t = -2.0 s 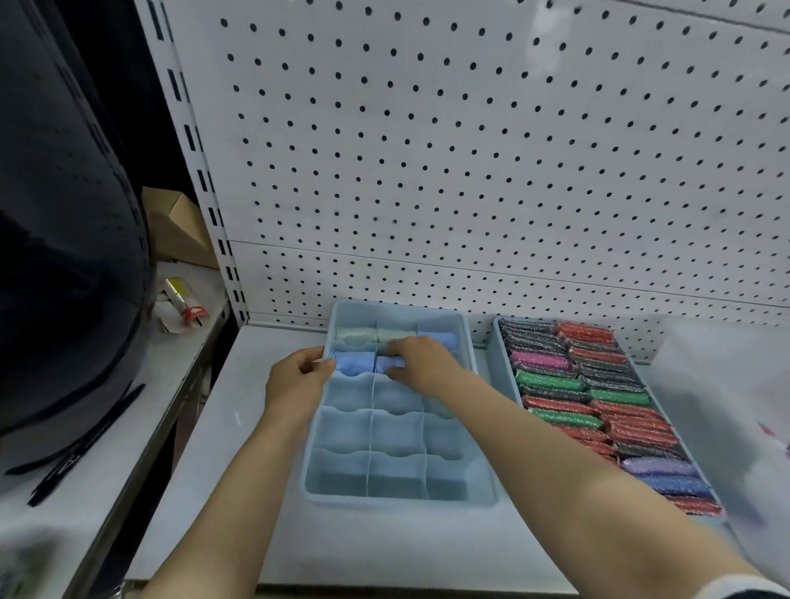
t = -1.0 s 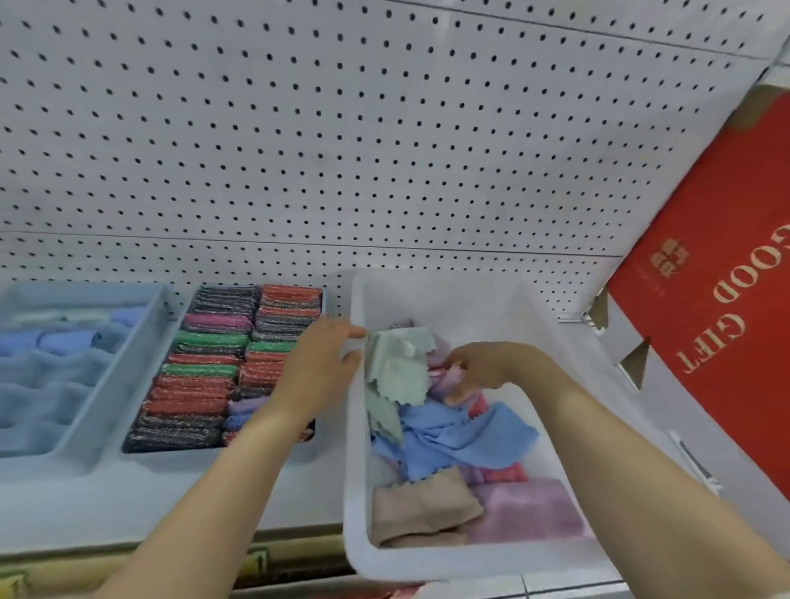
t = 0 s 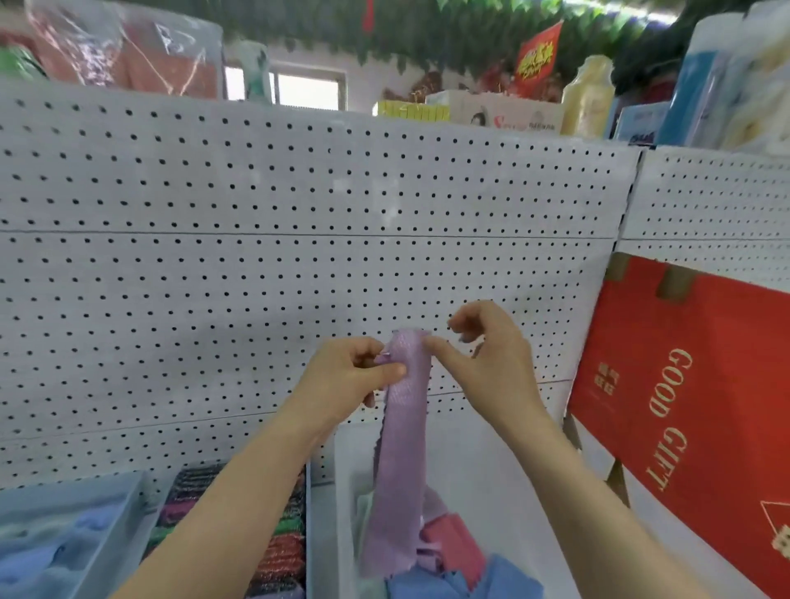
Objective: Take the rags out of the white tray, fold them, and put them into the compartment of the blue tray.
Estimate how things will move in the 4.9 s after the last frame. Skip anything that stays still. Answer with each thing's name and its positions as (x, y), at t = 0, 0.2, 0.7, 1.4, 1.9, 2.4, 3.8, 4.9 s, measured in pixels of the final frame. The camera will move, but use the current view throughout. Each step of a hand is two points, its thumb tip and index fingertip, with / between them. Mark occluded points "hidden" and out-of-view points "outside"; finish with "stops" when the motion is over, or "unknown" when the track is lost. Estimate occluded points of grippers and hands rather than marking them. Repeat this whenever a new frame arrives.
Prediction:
light purple rag: (400, 451) (385, 437) (373, 403) (364, 411) (367, 423) (379, 386) (388, 342) (384, 389)
left hand: (402, 371)/(396, 375) (399, 358)/(397, 357) (330, 300)/(335, 312) (393, 326)/(374, 310) (344, 304)/(348, 309) (325, 329)/(342, 349) (381, 392)/(382, 387) (358, 358)/(355, 353)
right hand: (430, 337)/(448, 328) (382, 337)/(396, 348) (407, 298)/(408, 308) (407, 286)/(367, 309) (365, 419)/(351, 411) (376, 326)/(362, 318) (382, 295)/(382, 286) (381, 348)/(377, 359)

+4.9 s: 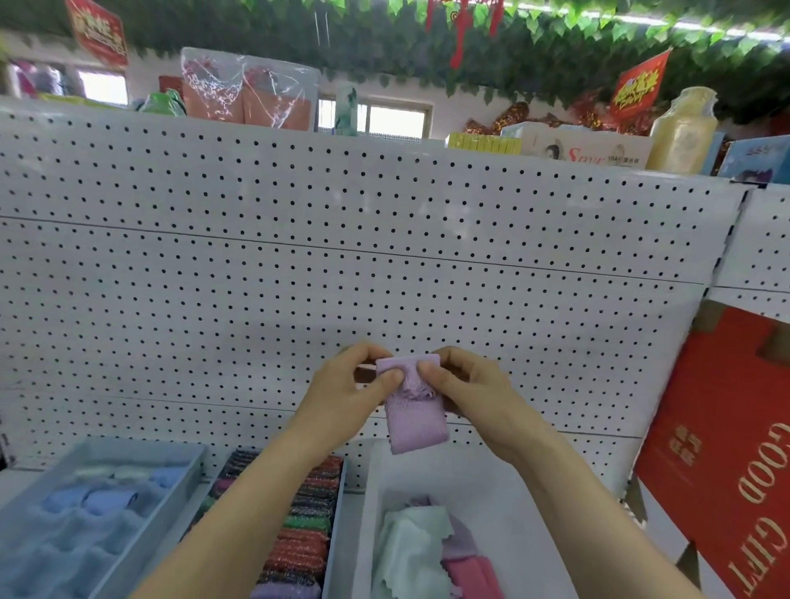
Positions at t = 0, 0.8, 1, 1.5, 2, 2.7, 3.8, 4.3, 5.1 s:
light purple rag: (413, 403) (119, 359) (74, 366) (36, 403) (94, 455) (137, 495) (144, 501) stops
blue rag: hidden hidden hidden hidden hidden hidden outside outside (412, 445)
left hand: (398, 371)/(396, 366) (122, 334)/(142, 341) (87, 340)/(104, 341) (47, 395)/(54, 404) (47, 460)/(51, 446) (32, 493)/(38, 478) (375, 536)/(390, 519) (385, 532)/(390, 507) (412, 384)/(416, 388)
right hand: (421, 365)/(417, 375) (152, 356)/(148, 343) (106, 368)/(100, 343) (57, 403)/(73, 397) (106, 461)/(117, 458) (146, 501)/(150, 505) outside outside (446, 380)/(467, 370)

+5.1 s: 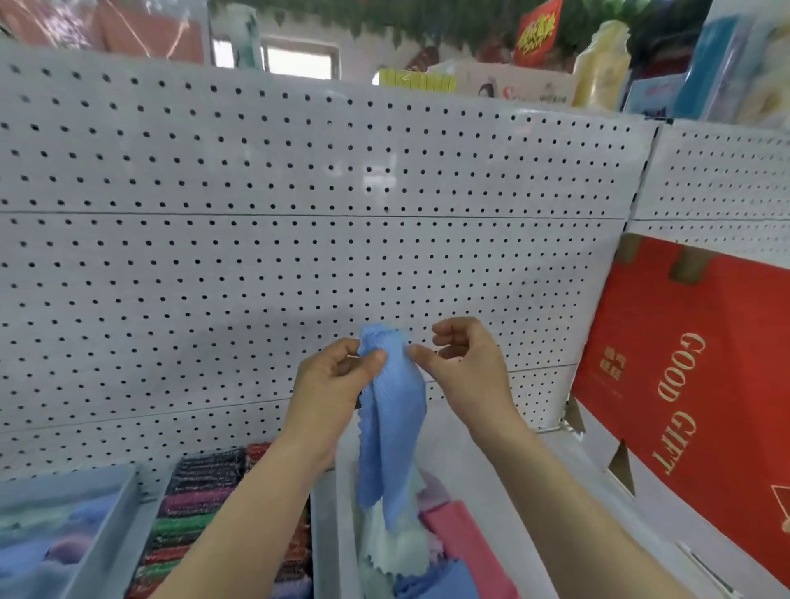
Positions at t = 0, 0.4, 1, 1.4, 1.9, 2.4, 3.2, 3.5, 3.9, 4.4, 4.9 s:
blue rag: (391, 420) (366, 420) (367, 359) (370, 378) (384, 364) (390, 382) (382, 402) (370, 414) (402, 367) (423, 335) (410, 361)
left hand: (380, 356)/(384, 359) (365, 327)/(375, 345) (327, 298)/(335, 303) (323, 294)/(325, 295) (367, 286)/(365, 293) (378, 289)/(384, 282) (363, 305)/(367, 303) (345, 312)/(349, 314) (365, 352)/(368, 346) (416, 361)/(413, 366) (393, 358)/(374, 351)
right hand: (414, 346)/(434, 332) (374, 348)/(377, 335) (419, 297)/(404, 299) (418, 284)/(410, 286) (384, 292)/(383, 293) (397, 308)/(394, 300) (366, 407)/(365, 404) (365, 433)/(358, 427) (390, 330)/(383, 330) (414, 298)/(414, 299) (409, 362)/(420, 324)

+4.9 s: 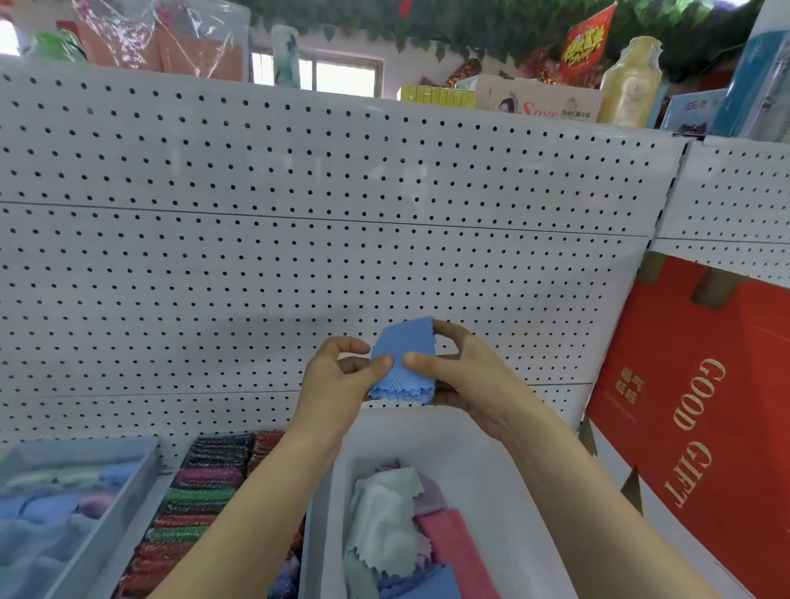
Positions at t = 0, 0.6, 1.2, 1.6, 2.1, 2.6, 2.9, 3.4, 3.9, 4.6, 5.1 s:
blue rag: (405, 361) (369, 370) (140, 377) outside outside outside outside outside stops
blue rag: (423, 584) (423, 584) (423, 584) (423, 584) (423, 584) (423, 584) (423, 584) (423, 584) (423, 584) (393, 514) (372, 413)
left hand: (388, 357)/(371, 348) (354, 364)/(357, 340) (124, 359)/(137, 353) outside outside outside outside outside (354, 481)/(355, 463) (353, 435)/(350, 440) (378, 365)/(382, 354)
right hand: (402, 360)/(420, 326) (381, 365)/(378, 350) (134, 361)/(144, 350) (8, 385)/(5, 366) outside outside outside outside (377, 477)/(377, 475) (409, 487)/(410, 478) (377, 418)/(376, 380)

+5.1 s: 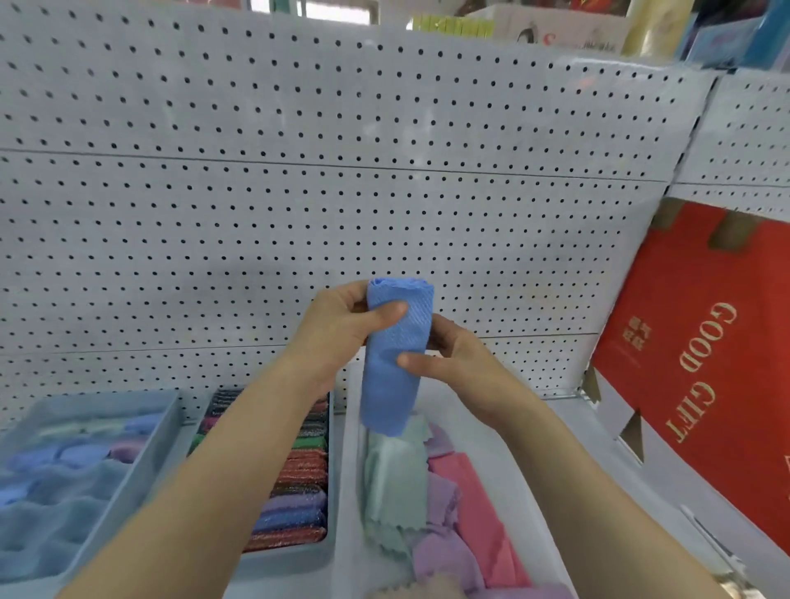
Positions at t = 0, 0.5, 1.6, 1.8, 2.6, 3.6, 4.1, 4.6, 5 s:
blue rag: (395, 356) (386, 379) (422, 318) (404, 335) (391, 343) (28, 454) (55, 479) (42, 487) (58, 487)
left hand: (400, 309)/(403, 299) (356, 293)/(349, 255) (408, 329)/(406, 325) (398, 324)/(392, 324) (376, 321)/(373, 320) outside outside outside outside
right hand: (401, 360)/(396, 326) (383, 373)/(381, 373) (426, 278)/(420, 277) (413, 322)/(428, 303) (395, 325)/(390, 321) (27, 472)/(55, 461) (61, 484)/(68, 465) (47, 484)/(55, 489) (83, 435)/(101, 420)

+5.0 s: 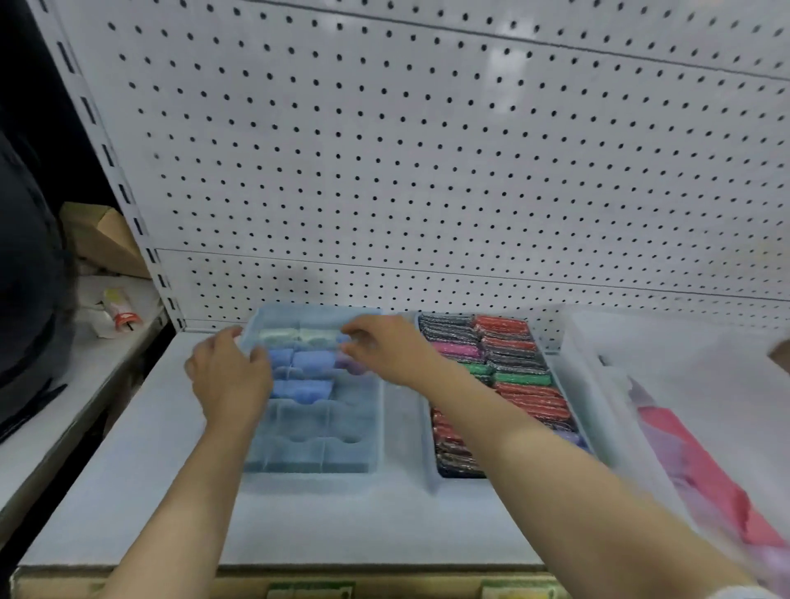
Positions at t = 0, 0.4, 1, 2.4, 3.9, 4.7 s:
pink rag: (706, 472) (706, 472) (697, 454) outside outside outside
light purple rag: (673, 463) (673, 463) (673, 463) outside outside outside
left hand: (255, 351)/(238, 334) (615, 374)/(603, 358) (623, 390)/(611, 370) outside outside (750, 211)/(724, 206)
right hand: (345, 347)/(346, 333) (643, 357)/(635, 349) (669, 414)/(663, 410) outside (731, 409)/(685, 339) outside/(785, 288)

